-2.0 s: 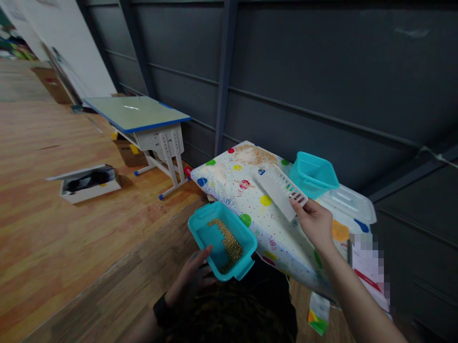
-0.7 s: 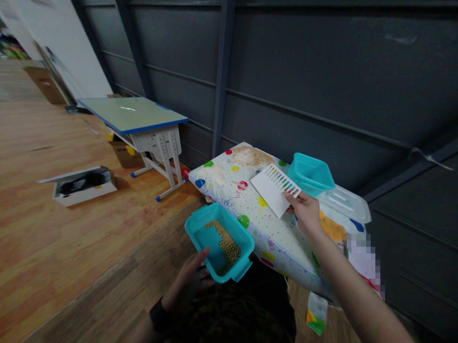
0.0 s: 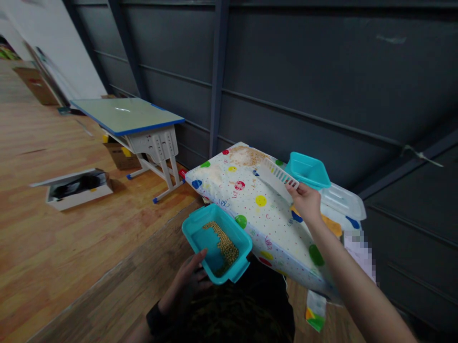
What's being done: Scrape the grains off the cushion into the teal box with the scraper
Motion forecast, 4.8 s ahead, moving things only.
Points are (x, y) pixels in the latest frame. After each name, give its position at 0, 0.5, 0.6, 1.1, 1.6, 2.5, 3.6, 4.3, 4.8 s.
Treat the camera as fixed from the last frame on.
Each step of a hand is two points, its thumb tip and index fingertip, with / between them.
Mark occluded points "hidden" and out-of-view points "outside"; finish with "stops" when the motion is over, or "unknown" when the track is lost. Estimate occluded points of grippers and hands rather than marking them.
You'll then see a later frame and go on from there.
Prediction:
white slotted plastic scraper: (276, 179) (272, 183) (270, 180) (271, 180) (274, 189) (274, 193) (276, 196) (276, 202) (277, 204)
left hand: (205, 248)/(205, 250) (205, 249)/(208, 250) (206, 248)/(207, 249) (205, 247)/(208, 249) (205, 250)/(209, 250) (206, 247)/(209, 250) (207, 249)/(210, 251) (208, 262)/(211, 253) (208, 250)/(211, 251)
right hand: (285, 184)/(284, 188) (285, 186)/(284, 190) (283, 184)/(282, 186) (284, 183)/(283, 186) (289, 191)/(288, 192) (289, 196)/(287, 199) (288, 199)/(288, 204) (290, 204)/(288, 206) (292, 207)/(290, 209)

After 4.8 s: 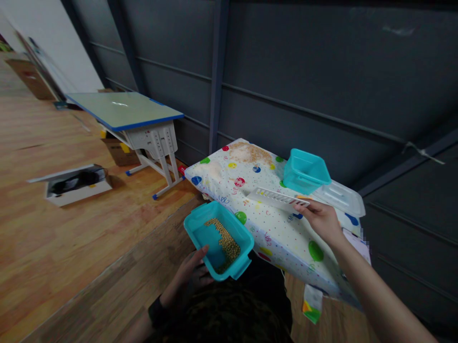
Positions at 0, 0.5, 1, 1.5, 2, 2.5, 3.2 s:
white slotted plastic scraper: (277, 200) (276, 204) (269, 217) (270, 184) (250, 180) (270, 176) (270, 169)
right hand: (292, 203)/(290, 206) (290, 207)/(289, 212) (282, 222)/(286, 235) (278, 188)/(278, 193) (257, 181)/(257, 181) (275, 179)/(278, 179) (277, 175)/(279, 177)

